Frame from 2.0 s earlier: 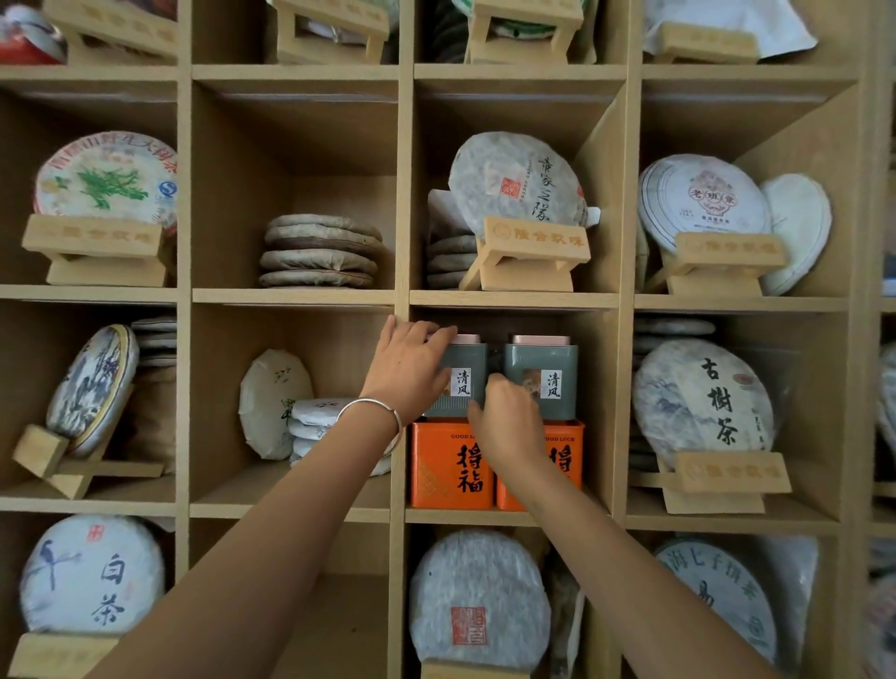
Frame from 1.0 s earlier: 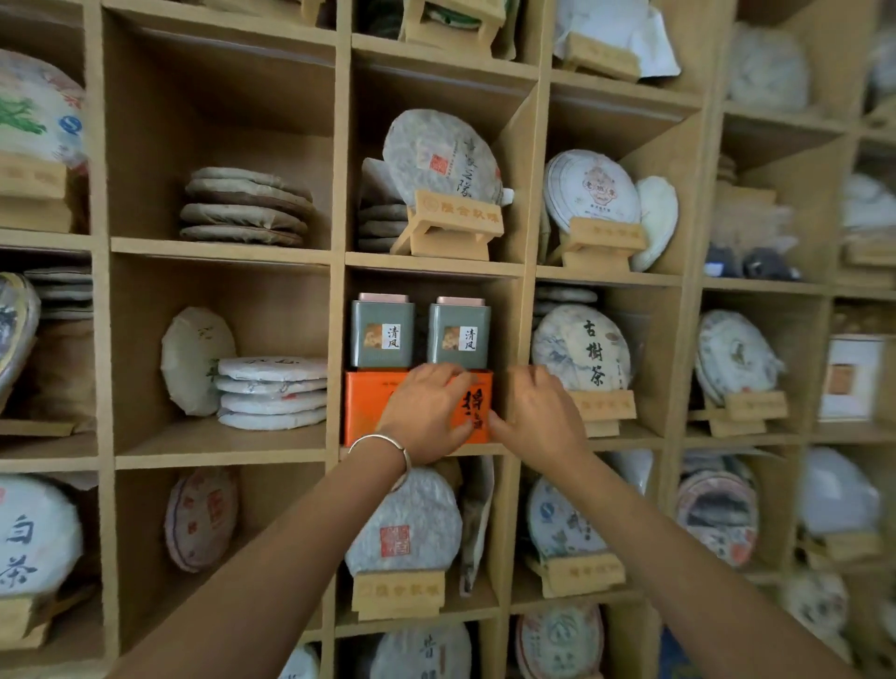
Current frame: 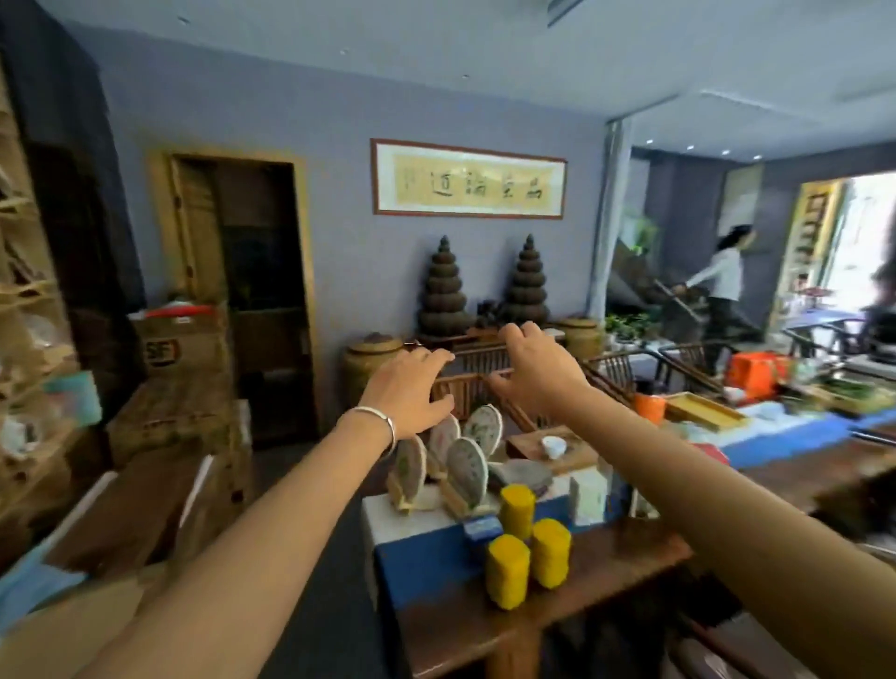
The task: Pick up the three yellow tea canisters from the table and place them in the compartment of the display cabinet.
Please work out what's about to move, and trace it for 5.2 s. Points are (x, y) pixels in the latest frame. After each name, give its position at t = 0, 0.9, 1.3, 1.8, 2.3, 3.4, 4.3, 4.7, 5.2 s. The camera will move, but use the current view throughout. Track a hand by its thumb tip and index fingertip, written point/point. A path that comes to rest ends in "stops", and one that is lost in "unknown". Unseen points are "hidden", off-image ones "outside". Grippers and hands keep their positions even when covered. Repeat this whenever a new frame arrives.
yellow tea canister: (507, 571) (507, 571) (518, 566) (511, 571) (472, 547) hidden hidden hidden hidden
yellow tea canister: (550, 553) (550, 553) (551, 549) (550, 546) (509, 495) hidden hidden hidden hidden
left hand: (453, 396)/(452, 352) (537, 500)/(522, 472) (536, 572)/(512, 528) (531, 571)/(508, 532) (495, 531)/(464, 503) unknown
right hand: (484, 375)/(505, 340) (566, 495)/(561, 465) (564, 558)/(533, 513) (564, 556)/(537, 519) (513, 499)/(487, 465) unknown

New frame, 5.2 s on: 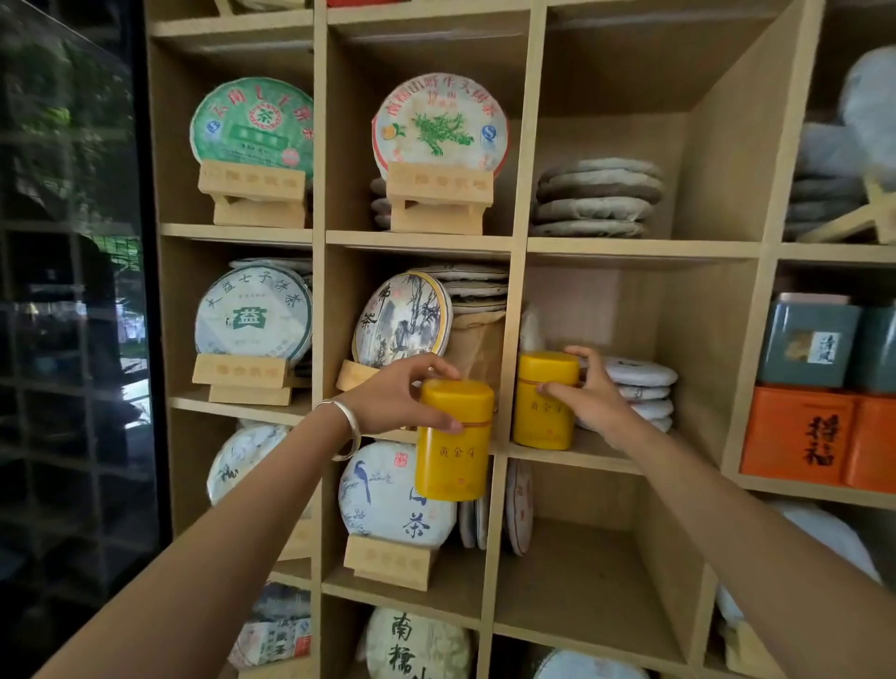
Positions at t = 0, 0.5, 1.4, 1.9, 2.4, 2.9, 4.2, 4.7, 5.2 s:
yellow tea canister: (454, 440) (475, 442) (568, 436) (651, 420) (624, 406) (612, 407) stops
yellow tea canister: (545, 400) (546, 398) (609, 394) (609, 394) (609, 394) (587, 397) (568, 401) (547, 402) (547, 402)
left hand: (459, 427)/(461, 378) (478, 430)/(479, 383) (574, 423)/(576, 369) (605, 400)/(596, 381) (616, 434)/(587, 411) (596, 433)/(575, 423) (597, 420)/(585, 353) (587, 368)/(586, 329) (892, 523)/outside
right hand: (534, 382)/(563, 347) (536, 383)/(562, 347) (586, 452)/(592, 411) (637, 433)/(665, 395) (610, 418)/(636, 386) (606, 425)/(630, 389) (609, 443)/(624, 403) (637, 433)/(658, 400) outside

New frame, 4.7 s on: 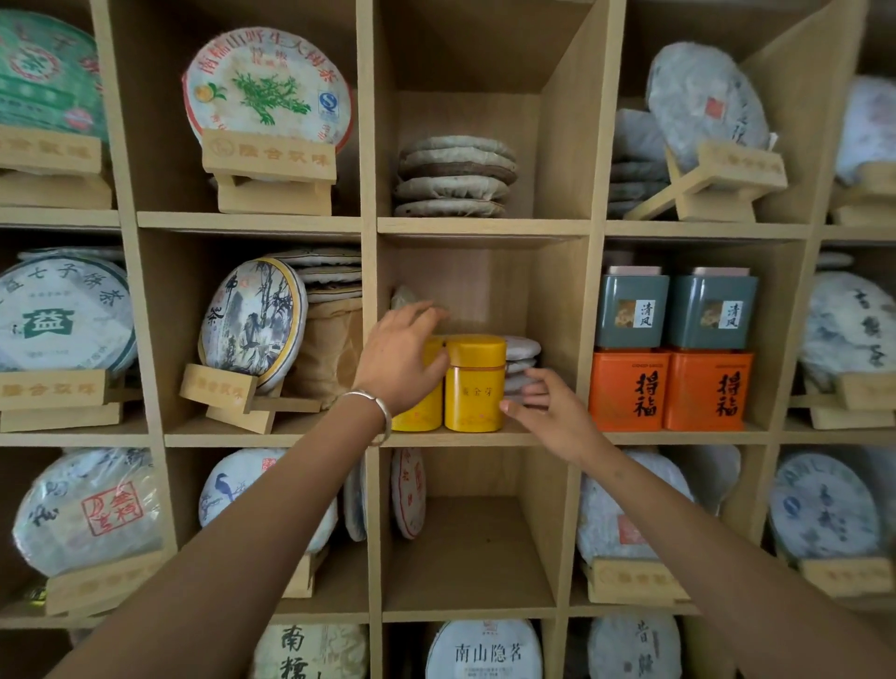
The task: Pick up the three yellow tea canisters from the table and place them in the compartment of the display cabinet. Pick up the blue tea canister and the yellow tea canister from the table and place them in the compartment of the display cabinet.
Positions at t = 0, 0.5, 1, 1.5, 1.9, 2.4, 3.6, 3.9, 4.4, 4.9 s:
left hand: (445, 349)/(444, 310) (678, 463)/(694, 403) unknown
right hand: (499, 407)/(520, 372) (724, 477)/(738, 431) unknown

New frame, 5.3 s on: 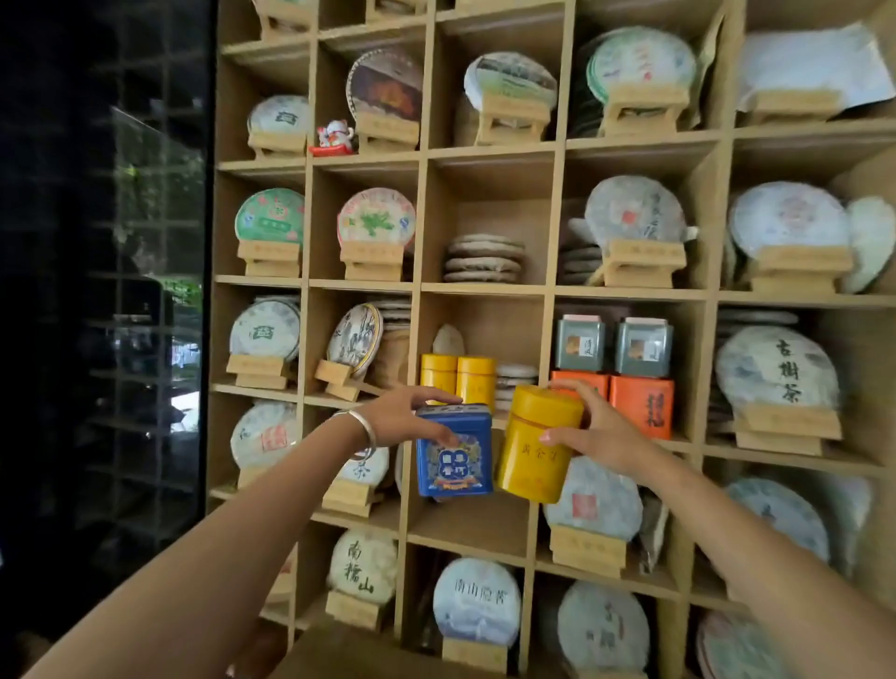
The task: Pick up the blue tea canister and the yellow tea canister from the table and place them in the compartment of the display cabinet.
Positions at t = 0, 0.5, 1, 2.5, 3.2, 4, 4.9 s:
yellow tea canister: (539, 444) (506, 375) (506, 377) (508, 385) stops
blue tea canister: (454, 451) (436, 384) (442, 382) (473, 409) (475, 419) (476, 423) (470, 325)
left hand: (456, 440)/(462, 402) (436, 373)/(449, 352) (440, 373)/(455, 354) (471, 395)/(490, 363) (475, 404)/(492, 373) (475, 409)/(491, 379) (447, 338)/(448, 325)
right hand: (538, 437)/(544, 387) (501, 371)/(513, 338) (499, 377)/(510, 341) (504, 385)/(512, 345) (507, 381)/(510, 349) (509, 381)/(513, 346) (466, 336)/(490, 313)

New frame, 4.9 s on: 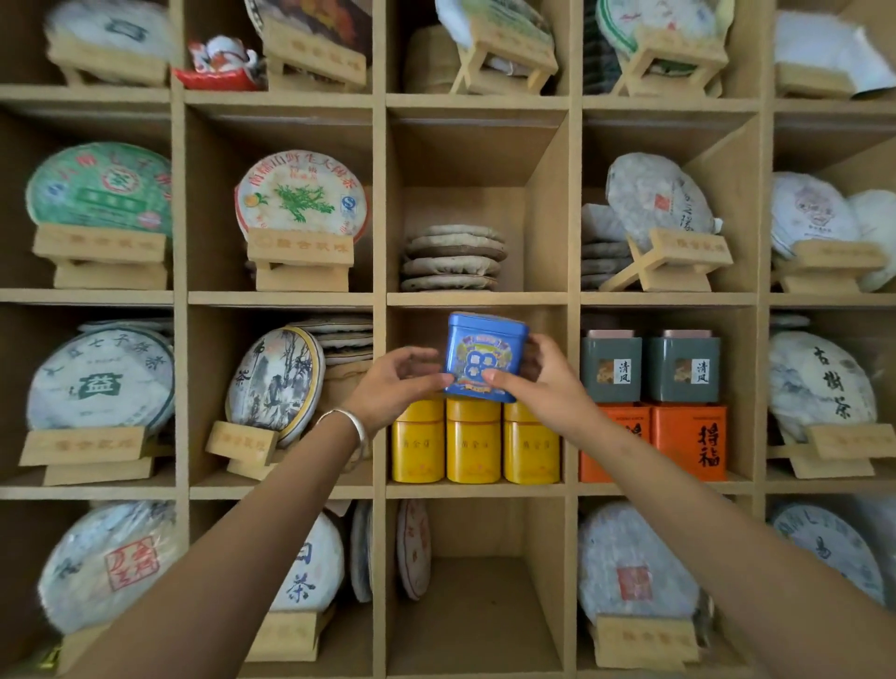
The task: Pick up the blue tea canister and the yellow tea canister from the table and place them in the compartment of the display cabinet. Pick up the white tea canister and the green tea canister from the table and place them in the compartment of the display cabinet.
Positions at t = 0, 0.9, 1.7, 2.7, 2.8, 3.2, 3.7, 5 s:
left hand: (451, 380)/(441, 356) (454, 387)/(441, 368) (455, 391)/(442, 367) (514, 501)/(523, 467) (514, 522)/(526, 487) (517, 529)/(529, 473) (525, 522)/(525, 465) (726, 634)/(727, 568)
right hand: (483, 375)/(508, 336) (476, 379)/(488, 355) (476, 377)/(491, 354) (550, 490)/(546, 450) (557, 522)/(544, 478) (551, 537)/(539, 476) (541, 528)/(537, 468) outside/(811, 602)

